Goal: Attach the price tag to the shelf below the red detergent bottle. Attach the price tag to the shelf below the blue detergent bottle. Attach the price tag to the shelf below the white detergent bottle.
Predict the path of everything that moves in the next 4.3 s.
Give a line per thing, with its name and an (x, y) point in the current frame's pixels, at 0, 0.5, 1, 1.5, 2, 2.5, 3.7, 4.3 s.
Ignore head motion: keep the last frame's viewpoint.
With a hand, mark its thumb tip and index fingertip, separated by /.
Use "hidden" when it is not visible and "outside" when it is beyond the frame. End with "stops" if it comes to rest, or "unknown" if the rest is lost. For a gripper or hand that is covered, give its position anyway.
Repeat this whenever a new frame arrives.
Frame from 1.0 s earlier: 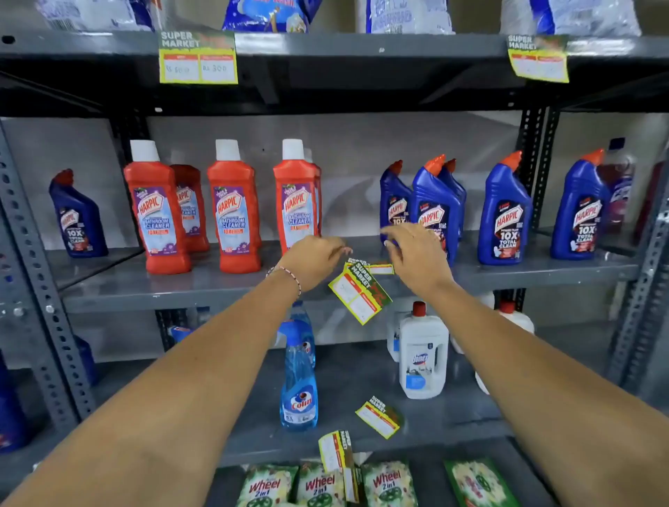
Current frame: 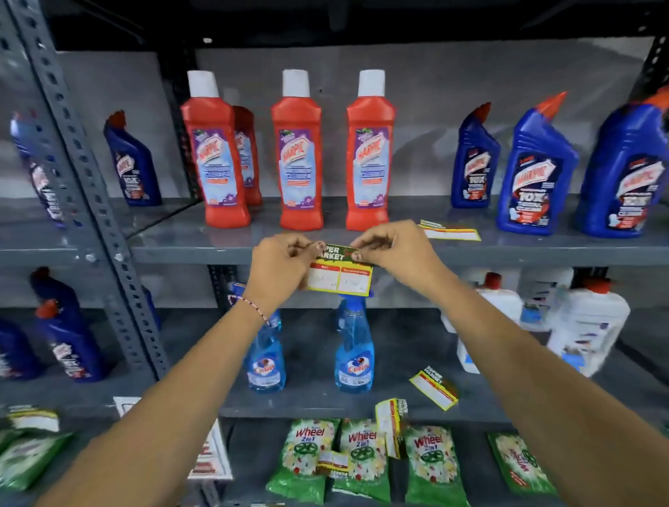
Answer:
yellow supermarket price tag: (338, 271) (278, 271) (277, 269) (269, 275) stops
yellow supermarket price tag: (450, 232) (450, 232) (450, 232) (450, 232) (446, 227) (586, 265) (620, 268) (620, 268)
left hand: (317, 244)/(315, 257) (250, 248)/(244, 265) (243, 249)/(227, 249) (391, 225)/(395, 215) (432, 216)/(430, 208) (571, 244)/(568, 245) (566, 308)/(558, 304) (431, 372)/(431, 361)
right hand: (357, 260)/(354, 249) (282, 254)/(278, 247) (279, 250)/(281, 243) (431, 217)/(423, 208) (461, 219)/(464, 202) (596, 247)/(605, 238) (657, 281)/outside (442, 391)/(456, 379)

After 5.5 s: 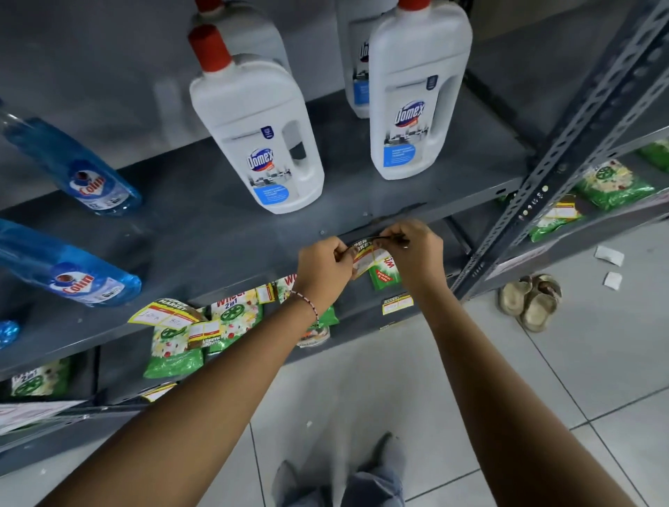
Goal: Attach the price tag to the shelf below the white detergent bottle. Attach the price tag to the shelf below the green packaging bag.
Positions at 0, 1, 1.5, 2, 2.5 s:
yellow supermarket price tag: (167, 313) (166, 337) (44, 379) (43, 372) (16, 381)
left hand: (351, 252)/(347, 264) (148, 316)/(152, 314) (22, 378)/(23, 378) (26, 366)/(22, 373) outside
right hand: (378, 245)/(384, 241) (181, 326)/(186, 322) (47, 366)/(50, 358) (54, 358)/(62, 354) (54, 339)/(70, 338)

